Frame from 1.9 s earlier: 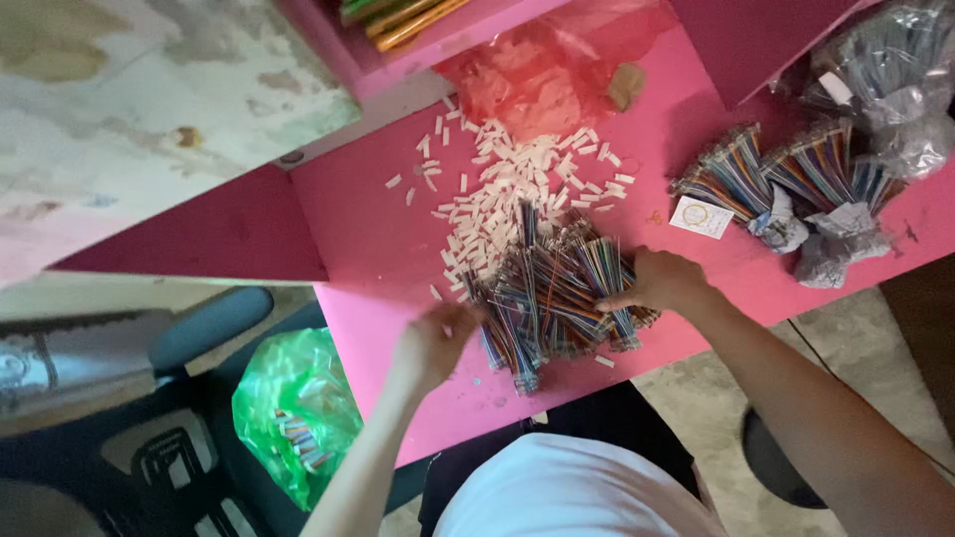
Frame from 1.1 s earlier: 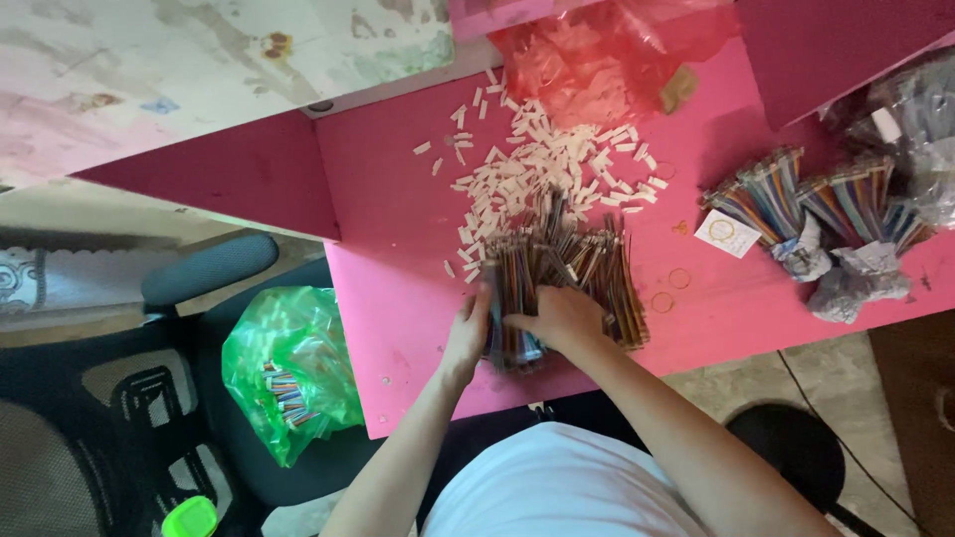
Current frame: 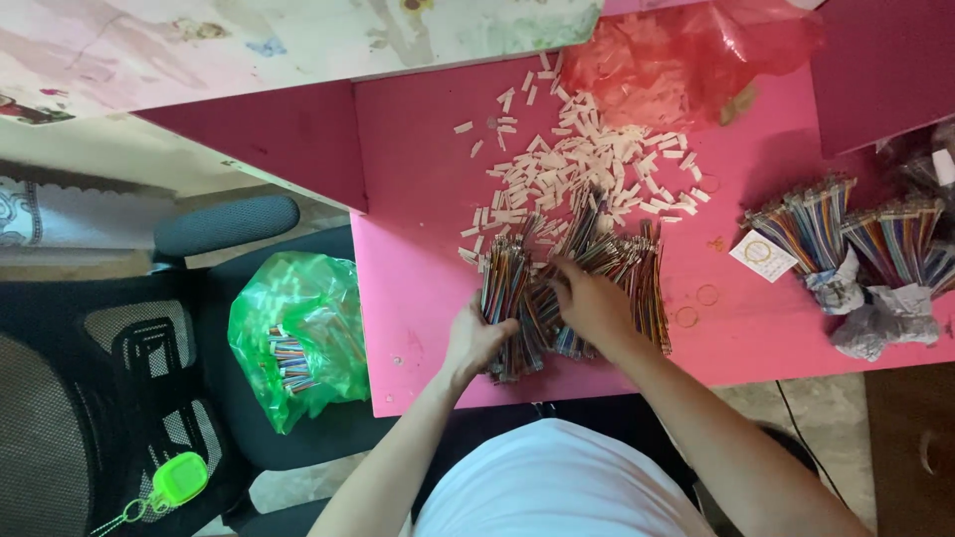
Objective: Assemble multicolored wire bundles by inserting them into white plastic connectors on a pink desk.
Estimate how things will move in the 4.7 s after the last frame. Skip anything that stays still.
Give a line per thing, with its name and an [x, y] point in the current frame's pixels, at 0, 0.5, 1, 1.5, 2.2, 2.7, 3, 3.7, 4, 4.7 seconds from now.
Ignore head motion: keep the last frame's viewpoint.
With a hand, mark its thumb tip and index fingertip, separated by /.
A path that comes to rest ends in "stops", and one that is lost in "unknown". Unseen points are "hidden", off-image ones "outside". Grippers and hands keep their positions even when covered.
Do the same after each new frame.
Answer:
pile of multicolored wire ribbons: [567, 295] [568, 275] [568, 253] [572, 302] stops
handful of white plastic connectors: hidden hidden [571, 129] [599, 129] [630, 212] [606, 251] [566, 330] [560, 337] [577, 351] [574, 348]
multicolored wire ribbon: hidden hidden hidden hidden [493, 309] [491, 244] [533, 246] [507, 285] [490, 307] [495, 375]
left hand: [513, 325]/[495, 298] [515, 321]/[491, 299] [524, 314]/[495, 295] [473, 314]/[469, 312] [511, 353]/[508, 348] [483, 262]/[481, 249] [523, 319]/[517, 289] [510, 300]/[523, 304] [482, 264]/[498, 268] [530, 336]/[542, 333]
right hand: [552, 285]/[553, 261] [572, 244]/[573, 241] [549, 145]/[609, 106] [587, 111]/[589, 106] [641, 175]/[629, 166] [621, 187]/[599, 196] [539, 290]/[538, 305] [519, 350]/[526, 354] [536, 347]/[528, 351] [538, 297]/[529, 309]

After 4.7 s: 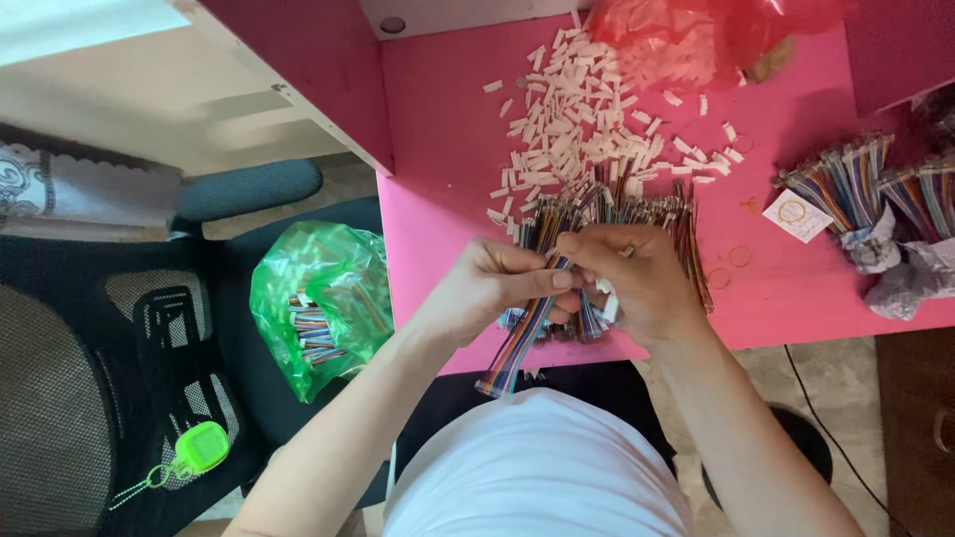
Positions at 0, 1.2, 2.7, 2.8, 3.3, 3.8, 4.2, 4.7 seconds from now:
handful of white plastic connectors: [607, 298] [596, 306] [589, 291] [594, 290] [596, 276] [590, 285] [605, 295] [603, 290]
multicolored wire ribbon: [525, 324] [509, 327] [504, 306] [501, 307] [491, 300] [495, 306] [472, 313] [470, 306]
left hand: [564, 282]/[574, 282] [546, 275]/[564, 288] [533, 263]/[549, 275] [535, 264]/[551, 276] [528, 254]/[545, 267] [539, 266]/[551, 274] [531, 274]/[536, 291] [531, 278]/[534, 294]
right hand: [572, 246]/[561, 259] [569, 242]/[549, 257] [561, 248]/[543, 244] [560, 255]/[543, 249] [578, 238]/[538, 231] [571, 243]/[537, 237] [570, 270]/[555, 259] [578, 257]/[562, 254]

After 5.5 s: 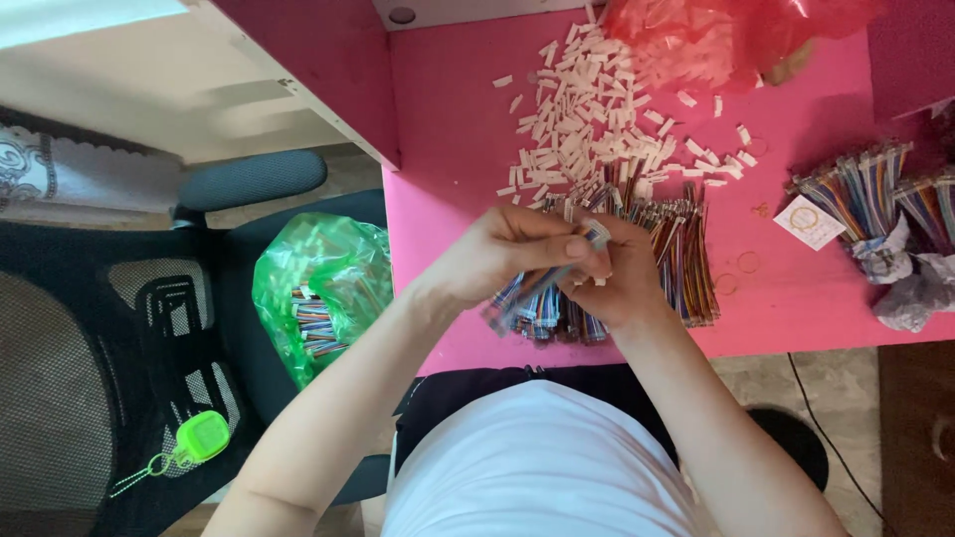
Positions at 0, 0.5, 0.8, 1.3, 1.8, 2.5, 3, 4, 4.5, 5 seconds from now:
handful of white plastic connectors: [600, 268] [623, 282] [623, 286] [620, 285] [617, 282] [614, 282] [600, 276] [613, 282] [624, 300] [628, 309]
multicolored wire ribbon: [540, 280] [469, 295] [465, 300] [465, 297] [468, 306] [473, 312] [472, 324] [503, 291] [475, 262] [478, 251]
white plastic connector: [594, 231] [561, 267] [559, 276] [559, 276] [558, 281] [559, 289] [550, 273] [570, 269] [512, 222] [513, 217]
left hand: [576, 247]/[590, 257] [538, 278]/[531, 292] [538, 286]/[532, 300] [536, 287]/[528, 299] [537, 298]/[531, 311] [540, 303]/[533, 316] [542, 302]/[534, 312] [547, 288]/[532, 307] [505, 242]/[506, 255] [529, 308]/[542, 284]
right hand: [594, 216]/[577, 219] [578, 261]/[565, 250] [580, 268]/[563, 263] [573, 272]/[561, 265] [572, 281]/[558, 276] [568, 294]/[560, 282] [554, 289]/[552, 282] [574, 271]/[568, 266] [595, 265]/[590, 259] [612, 267]/[594, 275]

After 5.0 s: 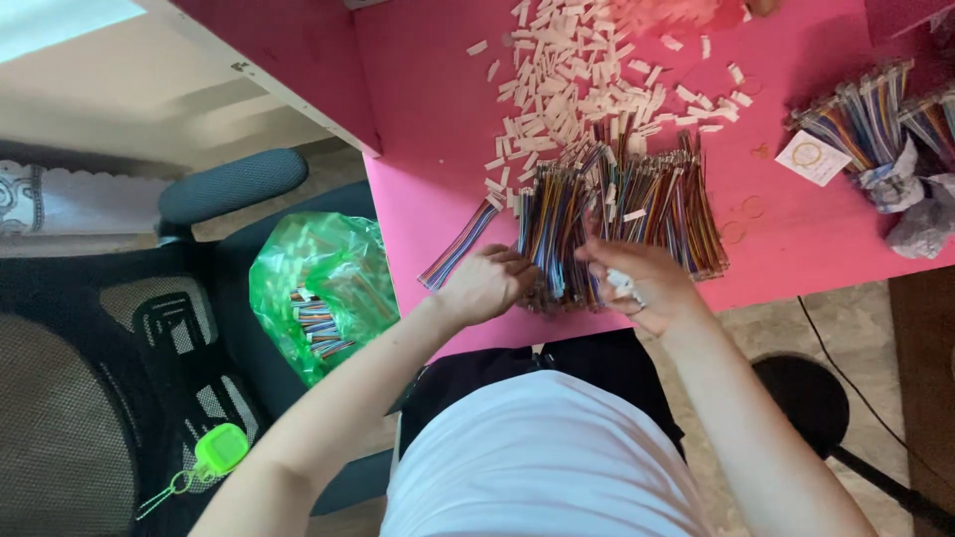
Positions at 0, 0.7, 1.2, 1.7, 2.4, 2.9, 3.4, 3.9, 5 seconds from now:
handful of white plastic connectors: [622, 285] [612, 328] [634, 292] [627, 287] [623, 283] [609, 309] [631, 317] stops
multicolored wire ribbon: [540, 268] [577, 210] [532, 312] [514, 317] [507, 316] [512, 311] [482, 312] stops
white plastic connector: hidden hidden hidden hidden [591, 257] [581, 259] [571, 281] [568, 286] [588, 292]
left hand: [524, 294]/[534, 268] [573, 268]/[589, 269] [580, 265]/[590, 269] [573, 257]/[587, 274] [557, 279]/[570, 282] [556, 272]/[572, 278] [547, 289]/[550, 300] [545, 296]/[545, 310] [547, 290]/[552, 303]
right hand: [601, 244]/[585, 253] [574, 306]/[568, 315] [613, 237]/[577, 248] [593, 234]/[579, 240] [610, 240]/[572, 230] [582, 256]/[572, 257] [590, 272]/[560, 272] [594, 285]/[569, 273] [597, 271]/[571, 274]

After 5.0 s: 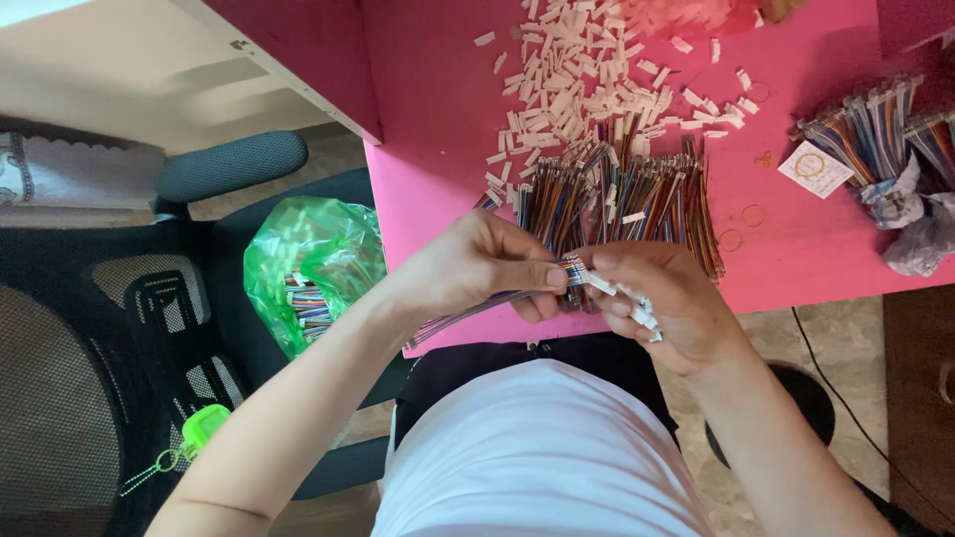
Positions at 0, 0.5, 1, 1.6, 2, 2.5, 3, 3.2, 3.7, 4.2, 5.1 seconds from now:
handful of white plastic connectors: [642, 310] [627, 309] [623, 309] [610, 315] [612, 314] [606, 322] [614, 299] [638, 295] [646, 300] [648, 311] [640, 317]
multicolored wire ribbon: [488, 303] [493, 304] [497, 303] [501, 303] [498, 316] [492, 323] [512, 319] [515, 330] [525, 320] [518, 323] [487, 331]
white plastic connector: [597, 282] [599, 281] [599, 280] hidden hidden hidden hidden [602, 259] [594, 260] [590, 269] [582, 295]
left hand: [558, 277]/[561, 291] [558, 271]/[567, 282] [556, 268]/[568, 277] [551, 258]/[564, 265] [548, 262]/[565, 269] [547, 270]/[562, 278] [560, 260]/[578, 272] [564, 272]/[582, 283] [580, 274]/[593, 282] [573, 278]/[585, 291] [558, 308]/[559, 325]
right hand: [606, 261]/[580, 264] [598, 253]/[583, 260] [601, 247]/[590, 263] [600, 247]/[567, 257] [597, 247]/[577, 268] [593, 253]/[571, 264] [599, 234]/[564, 242] [621, 247]/[566, 237] [612, 255]/[576, 254] [605, 279]/[582, 267] [598, 291]/[575, 285]

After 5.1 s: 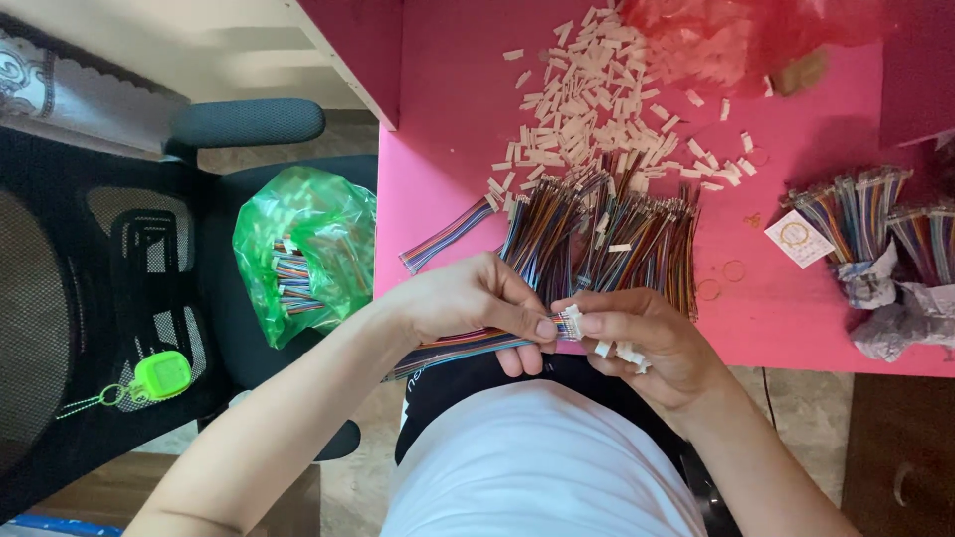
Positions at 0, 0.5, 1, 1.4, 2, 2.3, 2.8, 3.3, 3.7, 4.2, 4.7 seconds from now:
handful of white plastic connectors: [625, 354] [632, 352] [627, 342] [615, 324] [611, 332] [601, 332] [605, 335] [626, 293] [605, 316] [613, 351] [631, 376]
multicolored wire ribbon: [477, 342] [465, 343] [473, 346] [476, 350] [494, 309] [492, 303] [465, 305] [413, 217] stops
multicolored wire ribbon: hidden hidden hidden hidden hidden hidden hidden hidden [510, 261] [543, 263] [552, 268]
white plastic connector: [573, 322] [564, 318] [569, 321] [560, 311] [559, 291] [552, 294] [552, 289] [461, 188] stops
left hand: [550, 332]/[548, 348] [548, 331]/[541, 344] [552, 333]/[543, 347] [552, 327]/[547, 347] [548, 302]/[536, 313] [539, 307]/[524, 310] [535, 314]/[530, 299] [460, 204]/[454, 197] [503, 299]/[498, 294] [555, 325]/[566, 331] [547, 263]/[571, 272]
right hand: [590, 322]/[569, 312] [585, 323]/[569, 309] [582, 322]/[569, 313] [567, 322]/[561, 314] [573, 296]/[562, 287] [565, 297]/[555, 291] [571, 291]/[560, 288] [619, 250]/[592, 262] [580, 268]/[559, 290] [570, 324]/[565, 336] [578, 350]/[576, 366]

